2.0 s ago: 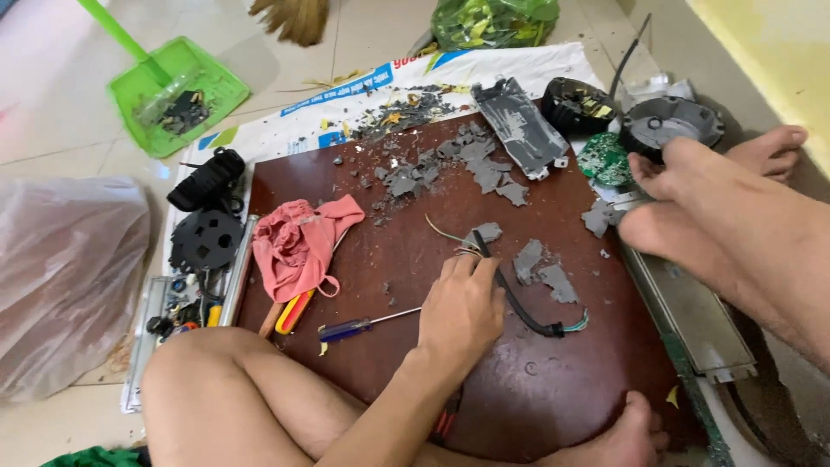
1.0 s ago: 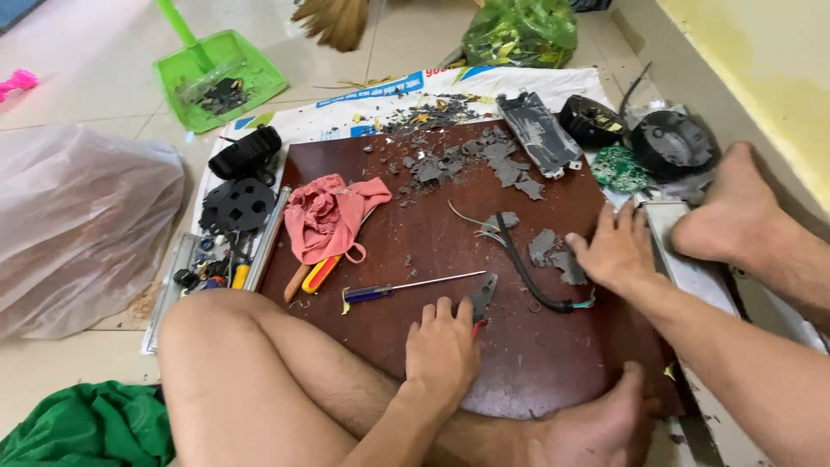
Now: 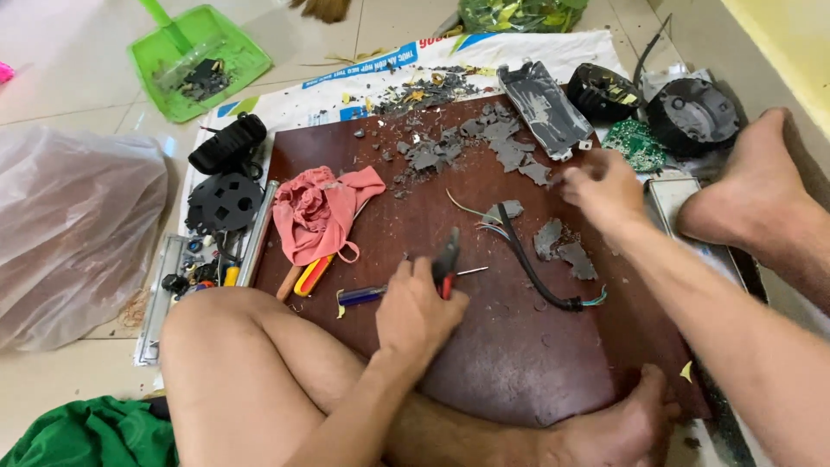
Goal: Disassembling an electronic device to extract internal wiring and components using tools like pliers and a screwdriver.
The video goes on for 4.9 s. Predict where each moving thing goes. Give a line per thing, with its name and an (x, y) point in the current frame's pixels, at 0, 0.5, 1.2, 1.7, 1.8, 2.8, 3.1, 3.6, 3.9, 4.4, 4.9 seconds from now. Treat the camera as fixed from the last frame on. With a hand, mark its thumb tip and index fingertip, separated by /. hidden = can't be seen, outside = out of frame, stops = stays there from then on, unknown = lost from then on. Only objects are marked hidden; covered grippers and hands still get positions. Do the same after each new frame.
short black cable piece: (528, 266) (530, 316) (531, 371) (484, 264) stops
red and black pliers: (445, 275) (421, 285) stops
pink cloth: (320, 213) (320, 213) (531, 196) (470, 182) (442, 173) (431, 130) (449, 184) (396, 124) (530, 221) (498, 136) (490, 150)
gray rectangular metal casing: (545, 109) (545, 109) (545, 109) (545, 109) (545, 109) (545, 109) (545, 109) (523, 111) (590, 177) (576, 177) (546, 189)
pile of gray potting fragments: (467, 143) (467, 143) (467, 143) (460, 136) (454, 132) (390, 118) (409, 132) (430, 114) (406, 124) stops
left hand: (450, 299)/(431, 280) (399, 250)/(358, 232) (526, 220)/(519, 189) (495, 197)/(490, 178) (465, 174)/(458, 163) (460, 139)/(450, 120) (458, 216)/(460, 198) (392, 151)/(386, 131) (514, 261)/(521, 241) (492, 164)/(493, 149) (391, 290)/(366, 262)
right hand: (570, 173)/(591, 159) (476, 314)/(475, 303) (616, 269)/(586, 289) (640, 259)/(633, 264) (629, 256)/(625, 263) (567, 208)/(576, 204) (493, 129)/(505, 122) (544, 117)/(559, 129) (632, 215)/(642, 209) (499, 187)/(545, 149) (480, 164)/(512, 132)

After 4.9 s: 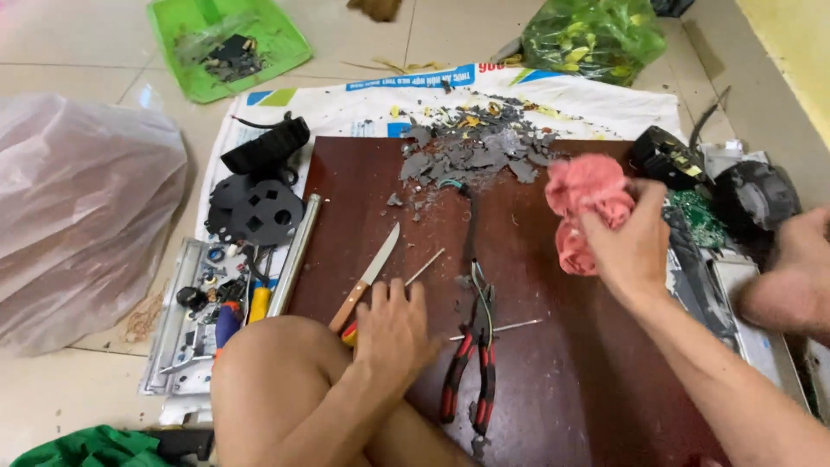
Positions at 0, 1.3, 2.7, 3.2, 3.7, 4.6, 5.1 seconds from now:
short black cable piece: (469, 237) (467, 232) (226, 237) stops
pink cloth: (587, 208) (596, 269) (453, 213) (381, 252) (413, 269) (425, 166) (501, 200)
wooden-handled knife: (366, 278) (366, 278) (379, 264) (312, 211) (323, 227) (335, 237) (355, 241)
yellow-handled screwdriver: (353, 332) (353, 332) (357, 332) (348, 301) (352, 307) (378, 308) (379, 320)
pile of gray potting fragments: (473, 149) (473, 149) (473, 149) (473, 149) (473, 149) (496, 140) (467, 149)
left hand: (443, 339)/(416, 301) (482, 253)/(453, 248) (371, 298)/(349, 276) (337, 246)/(321, 243) (347, 254)/(326, 252) (354, 251)/(338, 255) (371, 265)/(357, 266)
right hand: (572, 220)/(611, 192) (593, 261)/(615, 253) (476, 237)/(475, 211) (402, 261)/(376, 251) (434, 301)/(411, 274) (450, 190)/(428, 165) (516, 241)/(514, 206)

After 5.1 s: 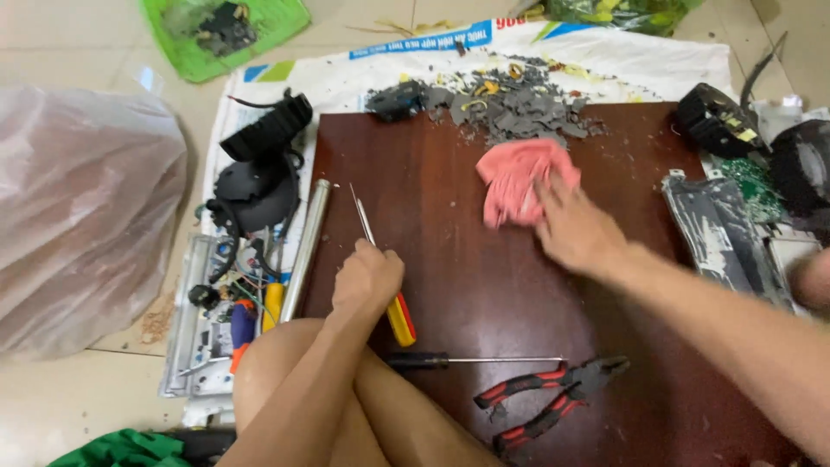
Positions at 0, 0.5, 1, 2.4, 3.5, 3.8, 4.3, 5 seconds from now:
red and black pliers: (555, 392) (555, 392) (555, 392) (543, 410) (547, 404) (551, 406) (551, 409) (556, 416)
pink cloth: (524, 179) (543, 141) stops
wooden-handled knife: (367, 231) (371, 233) (392, 251) (383, 343) stops
yellow-handled screwdriver: (397, 311) (399, 317) (407, 324) (421, 414) stops
round housing with circuit board: (717, 121) (719, 117) (712, 130) (696, 403) outside outside outside outside
small yellow transformer: hidden hidden hidden (661, 289) (720, 338) (717, 347) (717, 335) (708, 373)
left hand: (385, 257)/(370, 258) (385, 262)/(371, 264) (394, 274)/(365, 270) (500, 424)/(484, 397) (500, 417)/(481, 392) (505, 418)/(484, 393) (500, 414)/(484, 391) (512, 432)/(488, 405)
right hand: (541, 222)/(538, 182) (700, 121)/(678, 124) (696, 152)/(686, 148) (641, 324)/(630, 282) (729, 373)/(714, 321) (709, 376)/(702, 330) (719, 360)/(732, 314) (718, 408)/(725, 355)

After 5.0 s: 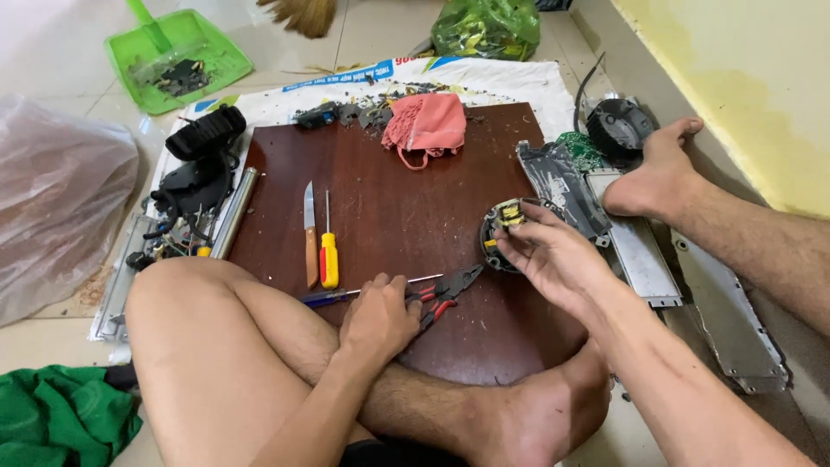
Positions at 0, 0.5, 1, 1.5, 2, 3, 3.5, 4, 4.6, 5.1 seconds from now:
red and black pliers: (444, 291) (433, 286) (433, 277) (433, 277) (438, 278) (423, 257) (445, 259) (448, 270) (435, 241) (447, 251)
blue-handled screwdriver: (342, 294) (342, 294) (390, 265) (370, 244) (347, 279) stops
small yellow transformer: (510, 214) (475, 265) (472, 287) (468, 282) (462, 262) (481, 237) (477, 227) (467, 227) (444, 205) (462, 203)
left hand: (414, 307)/(400, 299) (411, 301)/(398, 292) (380, 280)/(376, 272) (360, 261)/(359, 256) (415, 293)/(401, 284) (409, 296)/(403, 281) (430, 304)/(423, 255) (452, 310)/(434, 279) (459, 284)/(445, 270) (456, 288)/(444, 269)
right hand: (513, 229)/(519, 204) (475, 254)/(473, 253) (468, 301)/(468, 271) (468, 295)/(470, 268) (461, 277)/(474, 253) (494, 242)/(494, 236) (491, 234)/(490, 225) (480, 231)/(477, 224) (414, 323)/(432, 277) (420, 338)/(436, 290)

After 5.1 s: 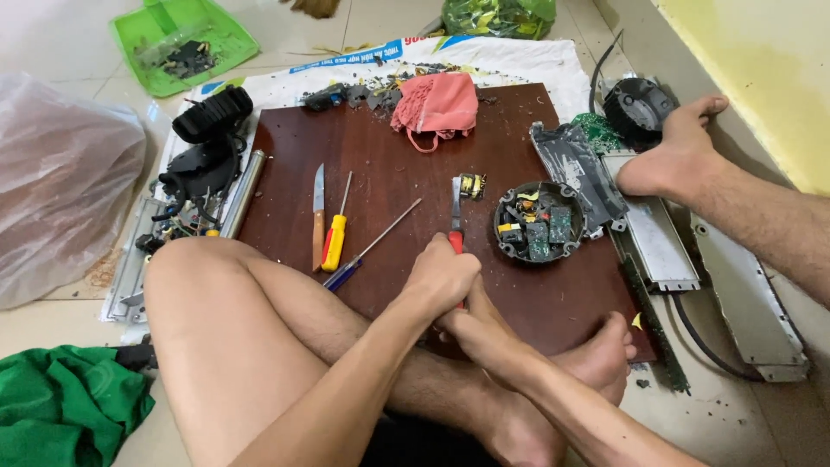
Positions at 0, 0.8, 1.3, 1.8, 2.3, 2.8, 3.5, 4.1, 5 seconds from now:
red and black pliers: (455, 233) (465, 249) (451, 249) (475, 244) (443, 236) (429, 246) (368, 282) stops
small yellow transformer: (471, 185) (496, 217) (475, 217) (504, 223) (534, 228) (531, 211) (479, 228) (486, 234) (441, 234)
left hand: (464, 272)/(453, 253) (458, 287)/(452, 262) (447, 286)/(437, 258) (471, 281)/(465, 269) (432, 269)/(419, 250) (448, 245)/(427, 225) (468, 218)/(465, 218) (481, 238)/(473, 221) (446, 242)/(439, 227)
right hand: (428, 322)/(445, 274) (506, 206)/(499, 210) (489, 233)/(482, 246) (427, 318)/(446, 286) (499, 268)/(505, 261) (528, 223)/(533, 210) (490, 224)/(486, 222) stops

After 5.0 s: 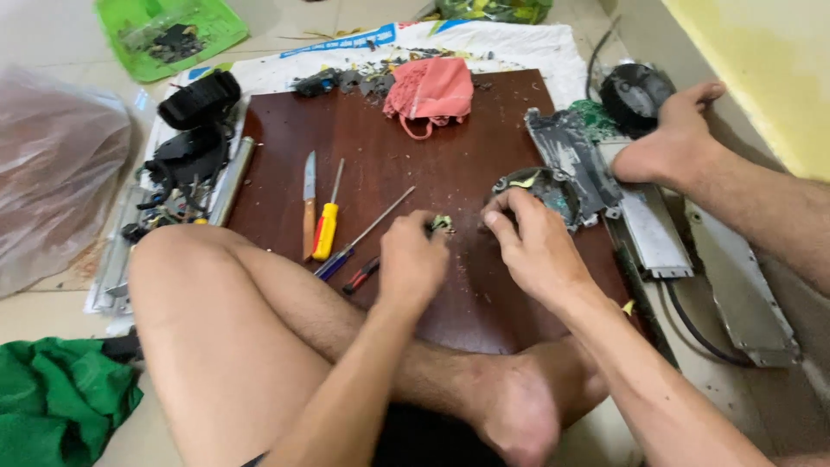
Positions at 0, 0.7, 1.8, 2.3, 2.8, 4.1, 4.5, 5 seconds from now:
red and black pliers: (364, 274) (364, 274) (364, 274) (420, 245) (430, 223) (472, 220) (490, 223) (469, 225)
small yellow transformer: (441, 226) (480, 223) (462, 233) (476, 263) (500, 206) (507, 208) (522, 197) (521, 206)
left hand: (447, 234)/(439, 219) (481, 216)/(464, 212) (454, 237)/(448, 251) (428, 287)/(393, 251) (421, 251)/(410, 251) (451, 257)/(446, 234) (473, 253)/(466, 240) (446, 262)/(452, 237)
right hand: (492, 219)/(490, 219) (487, 221)/(478, 213) (456, 237)/(467, 234) (475, 278)/(489, 256) (501, 216)/(517, 201) (522, 181)/(526, 188) (541, 180)/(522, 198) (540, 193)/(522, 219)

